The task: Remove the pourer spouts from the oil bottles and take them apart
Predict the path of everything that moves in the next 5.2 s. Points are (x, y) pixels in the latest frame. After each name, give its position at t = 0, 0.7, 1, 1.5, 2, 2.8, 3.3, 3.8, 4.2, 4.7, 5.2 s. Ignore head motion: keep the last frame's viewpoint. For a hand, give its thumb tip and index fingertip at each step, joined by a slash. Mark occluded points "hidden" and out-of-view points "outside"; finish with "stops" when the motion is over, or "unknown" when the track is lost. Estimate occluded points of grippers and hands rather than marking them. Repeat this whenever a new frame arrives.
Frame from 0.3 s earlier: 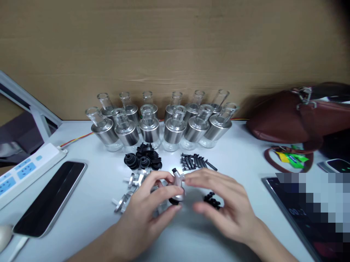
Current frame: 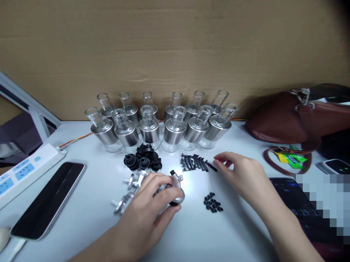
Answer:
silver pourer spout with black stopper: (176, 191) (183, 199) (182, 199) (184, 202) (183, 200) (181, 200) (183, 203) (181, 202) (169, 182) (175, 188) (182, 194)
black spout lever: (212, 166) (196, 163) (190, 175) (185, 175) (183, 176) (183, 179) (184, 181) (184, 189) (180, 182) (183, 179) (193, 180)
left hand: (172, 200)/(183, 198) (184, 212)/(188, 199) (191, 218)/(187, 200) (190, 219)/(188, 202) (189, 216)/(186, 200) (177, 210)/(182, 197) (182, 218)/(184, 204) (180, 215)/(184, 204) (173, 199)/(170, 182) (174, 198)/(179, 187) (176, 204)/(187, 197)
right hand: (216, 159)/(214, 161) (202, 166)/(204, 173) (197, 180)/(194, 182) (195, 181)/(188, 184) (196, 183)/(186, 181) (187, 214)/(184, 179) (187, 222)/(192, 207) (185, 212)/(190, 215) (192, 182)/(184, 187) (187, 178)/(184, 183) (192, 181)/(196, 193)

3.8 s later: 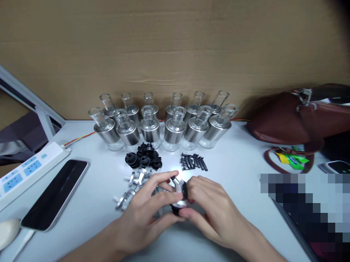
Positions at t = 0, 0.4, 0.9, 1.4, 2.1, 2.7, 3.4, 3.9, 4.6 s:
silver pourer spout with black stopper: (179, 199) (168, 180) (173, 185) (180, 192) (184, 198) (185, 206) (190, 219) (189, 219) (180, 197)
black spout lever: (183, 187) (180, 181) (183, 178) (192, 179) (194, 185) (193, 188) (200, 200) (195, 201) (184, 184)
left hand: (178, 211)/(182, 201) (172, 196)/(169, 180) (173, 195)/(177, 185) (175, 201)/(185, 195) (178, 210)/(187, 203) (184, 223)/(188, 207) (194, 239)/(191, 218) (192, 235)/(190, 218) (179, 204)/(181, 196)
right hand: (182, 208)/(188, 211) (190, 180)/(182, 186) (187, 177)/(183, 181) (190, 180)/(194, 191) (192, 181)/(194, 193) (194, 186)/(194, 203) (207, 205)/(181, 211) (201, 215)/(180, 207) (184, 195)/(190, 196)

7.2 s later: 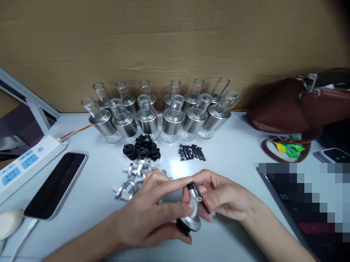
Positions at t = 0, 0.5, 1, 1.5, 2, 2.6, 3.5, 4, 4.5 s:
silver pourer spout with black stopper: (191, 215) (190, 212) (189, 211) (188, 211) (185, 207) (189, 178) (185, 189) (191, 198) (191, 203)
black spout lever: (201, 196) (199, 192) (196, 190) (195, 191) (192, 186) (176, 187) (177, 204) (174, 216) (179, 218)
left hand: (191, 241)/(190, 211) (191, 231)/(190, 209) (190, 234)/(186, 208) (191, 234)/(186, 207) (191, 225)/(182, 203) (173, 195)/(173, 174) (174, 206)/(174, 195) (176, 236)/(172, 203) (187, 237)/(169, 216)
right hand: (209, 206)/(184, 201) (207, 205)/(181, 196) (202, 207)/(181, 196) (198, 207)/(180, 198) (188, 201)/(175, 198) (180, 190)/(178, 166) (175, 211)/(171, 176) (180, 215)/(178, 194) (179, 224)/(177, 198)

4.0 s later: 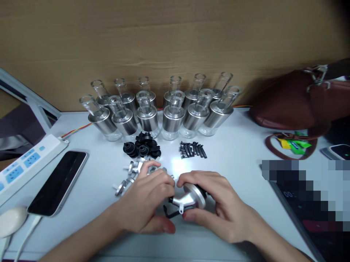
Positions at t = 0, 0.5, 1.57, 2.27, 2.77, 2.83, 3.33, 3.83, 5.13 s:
silver pourer spout with black stopper: (191, 196) (191, 201) (190, 209) (222, 207) (237, 159) (239, 159) (211, 156) (212, 157) (200, 177)
black spout lever: (173, 214) (179, 216) (180, 204) hidden hidden hidden hidden hidden hidden
glass oil bottle with steel sleeve: (102, 122) (102, 122) (102, 122) (100, 122) (98, 164) (145, 198) (184, 218) (189, 224) (188, 231)
left hand: (176, 235)/(172, 201) (186, 235)/(169, 213) (179, 207)/(169, 206) (115, 125)/(92, 113) unknown
right hand: (180, 213)/(177, 192) (178, 222)/(177, 196) (178, 208)/(177, 214) (204, 181)/(194, 189) (272, 124)/(208, 123) (287, 127)/(208, 127) (220, 142)/(205, 132) (218, 142)/(212, 146) (198, 188)/(184, 173)

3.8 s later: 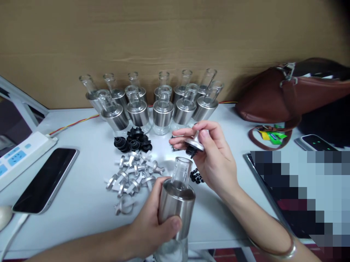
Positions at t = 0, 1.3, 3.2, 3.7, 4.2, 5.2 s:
silver pourer spout with black stopper: (194, 144) (183, 162) (178, 158) (178, 162) outside (18, 75)
glass oil bottle with steel sleeve: (176, 209) (174, 214) (170, 219) (171, 222) (81, 150) (60, 109)
left hand: (182, 219)/(179, 188) (182, 226)/(179, 193) (183, 234)/(183, 189) unknown
right hand: (199, 130)/(194, 134) (180, 171)/(170, 160) (185, 149)/(159, 152) (185, 152)/(166, 163) (238, 133)/(206, 132) (224, 135)/(203, 135)

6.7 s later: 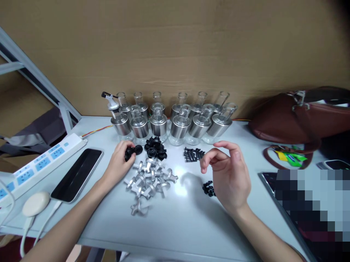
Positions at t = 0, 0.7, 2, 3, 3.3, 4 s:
bare silver pourer spout: (171, 176) (171, 176) (174, 175) (182, 155) (183, 154) (185, 157)
black rubber stopper: (129, 153) (128, 152) (135, 148) stops
left hand: (135, 153)/(135, 148) (129, 151)/(133, 146) (137, 161)/(140, 164) (134, 161)/(136, 161) (133, 152)/(135, 151) (136, 156)/(139, 156)
right hand: (233, 148)/(216, 147) (232, 149)/(214, 149) (182, 177)/(176, 175) (186, 162)/(184, 160) (189, 161)/(185, 156) (190, 163)/(186, 158)

